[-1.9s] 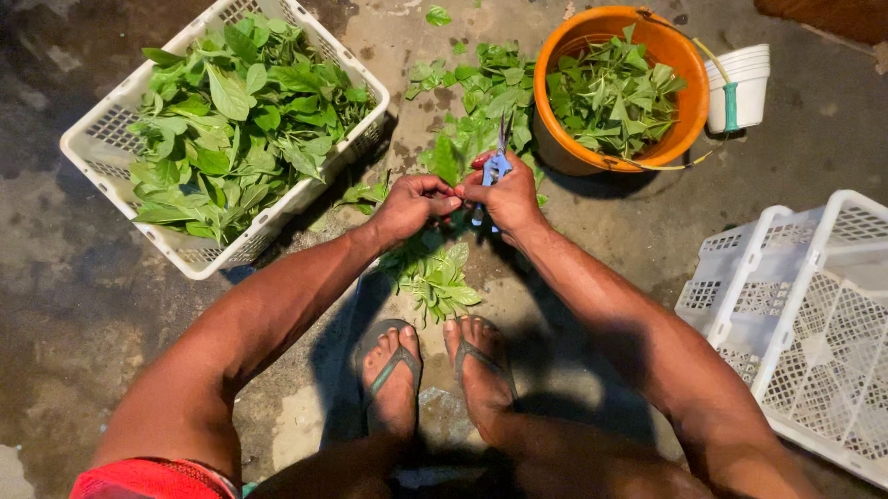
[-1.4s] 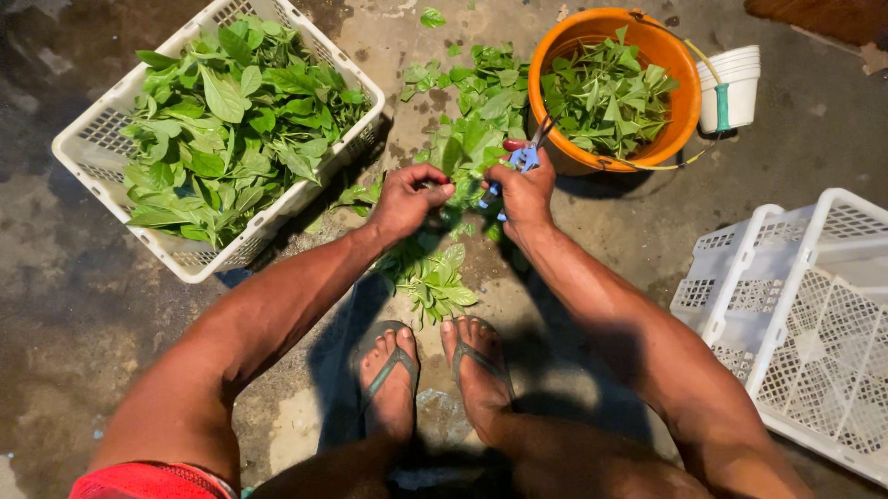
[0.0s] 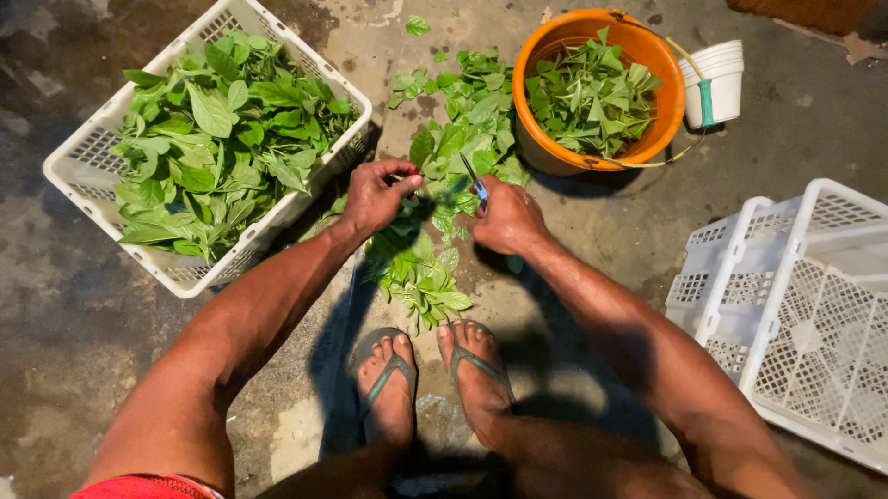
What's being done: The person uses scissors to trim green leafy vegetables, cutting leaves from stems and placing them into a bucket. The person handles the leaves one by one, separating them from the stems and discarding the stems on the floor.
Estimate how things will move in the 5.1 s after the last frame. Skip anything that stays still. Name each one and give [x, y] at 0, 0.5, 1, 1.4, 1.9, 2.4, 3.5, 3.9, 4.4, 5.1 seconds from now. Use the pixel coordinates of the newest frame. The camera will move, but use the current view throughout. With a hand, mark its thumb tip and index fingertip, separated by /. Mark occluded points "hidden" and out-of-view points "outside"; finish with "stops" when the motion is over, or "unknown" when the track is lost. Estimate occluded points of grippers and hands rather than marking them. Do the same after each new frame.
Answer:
blue-handled scissors: [479, 190] [491, 191] [476, 197] [479, 201] [483, 201] [485, 200] [549, 150] [569, 170] [511, 200] [474, 185]
leafy green sprig: [447, 164] [448, 171] [451, 180] [451, 180] [453, 183] [459, 191] [511, 152] hidden hidden hidden
leafy green sprig: hidden hidden hidden hidden hidden hidden hidden [388, 209] [405, 187] [445, 164]
left hand: [419, 180]/[419, 172] [424, 193]/[426, 191] [434, 200]/[436, 198] [429, 200]/[431, 197] [428, 202]/[430, 198] [435, 215]/[437, 216] [412, 199]/[418, 192] [366, 227]/[365, 226] [387, 200]/[388, 195] [423, 174]/[422, 168]
right hand: [464, 223]/[481, 202] [500, 215]/[496, 195] [488, 221]/[482, 197] [489, 227]/[484, 203] [495, 230]/[486, 200] [497, 222]/[493, 208] [520, 152]/[522, 151] [541, 159]/[553, 145] [487, 209]/[491, 198] [469, 217]/[478, 200]

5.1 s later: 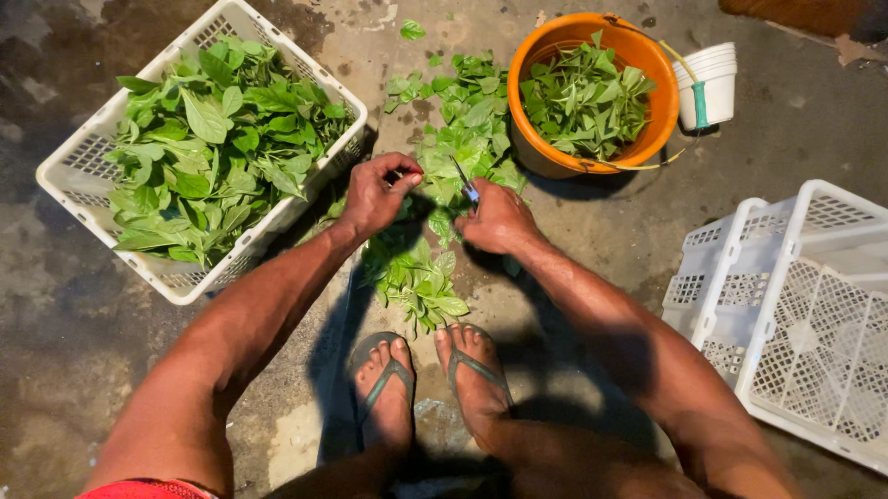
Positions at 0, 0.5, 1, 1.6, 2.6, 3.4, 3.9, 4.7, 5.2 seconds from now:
blue-handled scissors: [469, 190] [487, 187] [490, 190] [488, 183] [509, 188] [485, 205] [476, 193] [493, 183] [493, 171]
leafy green sprig: [440, 169] [441, 170] [447, 188] [448, 194] hidden hidden hidden hidden hidden
leafy green sprig: hidden hidden hidden hidden [387, 211] [423, 170] [444, 169] [453, 184] [455, 192]
left hand: [417, 179]/[417, 173] [417, 185]/[418, 178] [422, 198]/[430, 200] [430, 202]/[434, 206] [373, 227]/[366, 226] [393, 186]/[393, 184] [423, 186]/[424, 180] [425, 195]/[426, 191] [425, 206]/[427, 202]
right hand: [464, 221]/[473, 204] [495, 210]/[488, 184] [493, 210]/[484, 184] [466, 201]/[467, 196] [479, 191]/[482, 183] [474, 225]/[479, 211] [463, 221]/[470, 199] [507, 204]/[497, 180] [474, 193]/[471, 183]

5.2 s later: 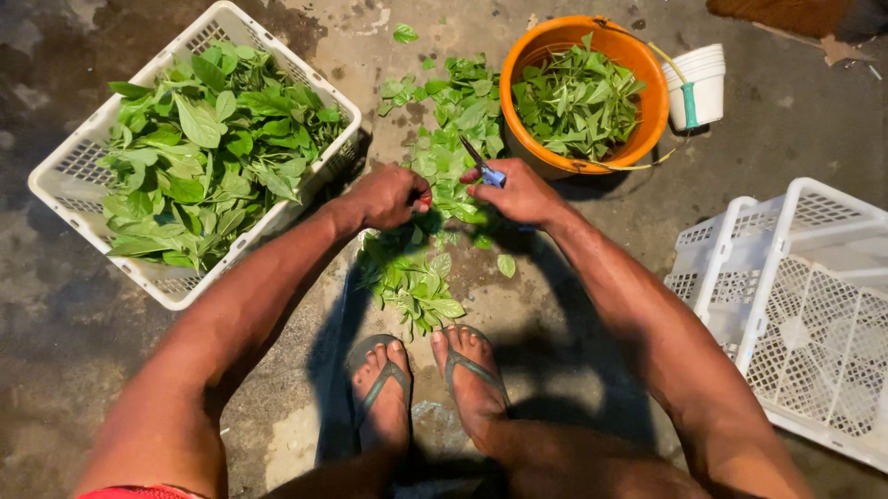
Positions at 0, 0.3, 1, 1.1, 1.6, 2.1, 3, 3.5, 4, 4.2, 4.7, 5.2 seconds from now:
blue-handled scissors: [490, 173] [511, 165] [482, 210] [470, 210] [495, 175] [491, 175] [470, 193] [476, 193] [478, 191] [466, 194] [470, 195] [492, 179]
leafy green sprig: [452, 194] [475, 184] hidden hidden hidden hidden hidden hidden hidden hidden hidden hidden
leafy green sprig: hidden hidden [446, 222] [446, 206] [434, 167] [448, 181] [433, 171] [432, 172] [433, 178] [435, 184] [437, 190] [447, 190]
left hand: [423, 208]/[425, 204] [440, 207]/[439, 197] [431, 231]/[429, 223] [438, 214]/[433, 207] [402, 158]/[411, 149] [428, 194]/[429, 183] [395, 183]/[407, 167] [405, 179]/[407, 167] [390, 181]/[409, 165] [398, 186]/[416, 173] [396, 190]/[420, 172] [420, 192]/[424, 183]
right hand: [471, 195]/[468, 185] [488, 175]/[492, 175] [454, 226]/[461, 205] [446, 232]/[457, 201] [466, 188]/[470, 178] [465, 184]/[466, 175] [453, 215]/[465, 200] [474, 212]/[479, 185] [474, 212]/[476, 190] [461, 215]/[469, 194] [463, 218]/[461, 190] [468, 195]/[463, 180]

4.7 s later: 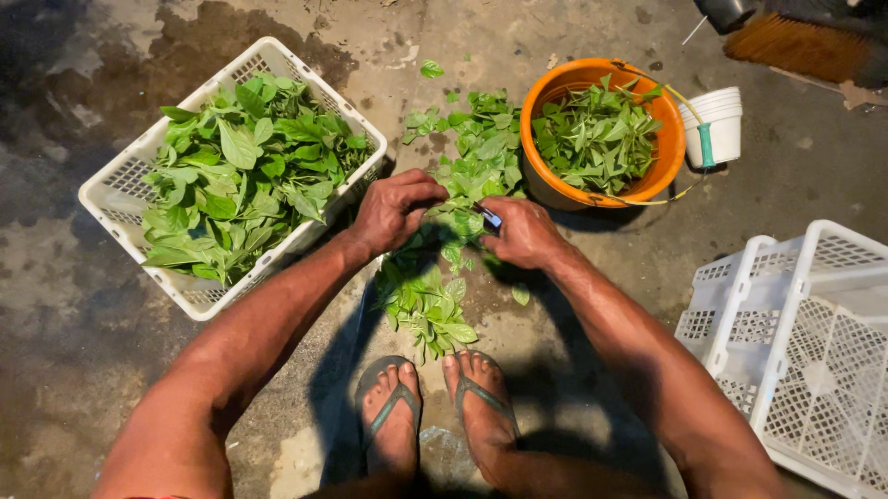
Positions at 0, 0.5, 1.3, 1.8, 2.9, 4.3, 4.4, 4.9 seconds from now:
blue-handled scissors: [490, 218] [513, 203] [589, 193] [523, 213] [500, 208] [488, 205] [489, 207] [495, 210]
leafy green sprig: hidden hidden [409, 238] [412, 200] [446, 168] [452, 185] [453, 189] [460, 204]
left hand: [420, 210]/[443, 194] [442, 213]/[446, 205] [377, 260]/[388, 229] [400, 208]/[397, 191] [428, 180]/[424, 171] [431, 199]/[428, 189] [429, 200]/[426, 191] [437, 213]/[436, 202]
right hand: [482, 239]/[482, 213] [488, 218]/[484, 203] [568, 177]/[578, 168] [494, 216]/[497, 204] [481, 221]/[486, 207] [487, 227]/[488, 214] [489, 229]/[489, 209] [501, 227]/[498, 210]

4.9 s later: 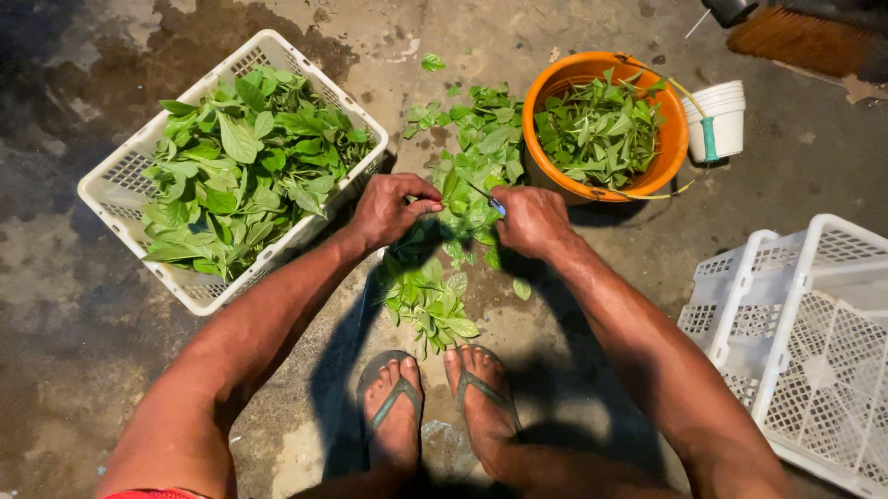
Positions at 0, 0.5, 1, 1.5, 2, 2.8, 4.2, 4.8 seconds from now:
blue-handled scissors: [497, 205] [509, 194] [592, 177] [519, 216] [494, 238] [479, 254] [492, 215] [498, 215]
leafy green sprig: [462, 198] [469, 209] [601, 135] hidden hidden hidden hidden hidden
leafy green sprig: hidden hidden [420, 228] [420, 228] [420, 228] [415, 240] [473, 207] [473, 212]
left hand: [439, 207]/[437, 197] [443, 213]/[443, 201] [411, 232]/[396, 225] [410, 241]/[391, 235] [414, 247]/[402, 238] [400, 254]/[397, 251] [453, 221]/[455, 210] [449, 219]/[454, 214]
right hand: [502, 222]/[499, 205] [489, 210]/[488, 205] [593, 153]/[582, 156] [496, 210]/[494, 208] [470, 242]/[470, 235] [459, 268]/[461, 262] [497, 236]/[493, 216] [499, 231]/[494, 204]

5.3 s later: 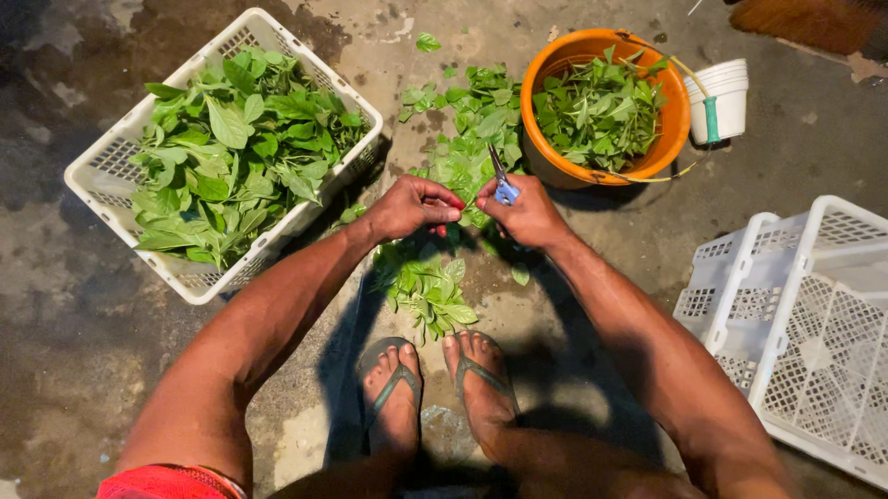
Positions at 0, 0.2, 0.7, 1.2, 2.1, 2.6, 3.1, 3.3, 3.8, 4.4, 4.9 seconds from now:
blue-handled scissors: [505, 190] [557, 162] [550, 186] [521, 211] [486, 202] [497, 198] [530, 182] [532, 177] [621, 200] [568, 269] [568, 269]
leafy green sprig: [473, 205] [513, 177] hidden hidden hidden hidden hidden hidden hidden hidden hidden
leafy green sprig: hidden hidden hidden [448, 267] [475, 155] [473, 163] [484, 177] [491, 177] hidden hidden hidden
heap of trimmed greens: [598, 112] [598, 112] [598, 112] [598, 112] [598, 112] [598, 112] [598, 112] [598, 112] [598, 112] [603, 95] [591, 109]
left hand: [454, 214]/[461, 207] [442, 214]/[446, 201] [442, 285]/[442, 280] [434, 264]/[437, 261] [443, 158]/[443, 147] [444, 161]/[450, 157] [451, 162]/[457, 158] [465, 168]/[469, 158] [510, 192]/[513, 159] [572, 164]/[597, 114] [586, 155]/[571, 135]
right hand: [478, 203]/[481, 203] [528, 160]/[529, 161] [525, 178]/[524, 171] [496, 214]/[497, 205] [464, 218]/[475, 193] [474, 215]/[486, 196] [502, 185]/[500, 180] [498, 180]/[506, 178] [597, 193]/[610, 188] [600, 139]/[634, 69] [575, 161]/[572, 120]

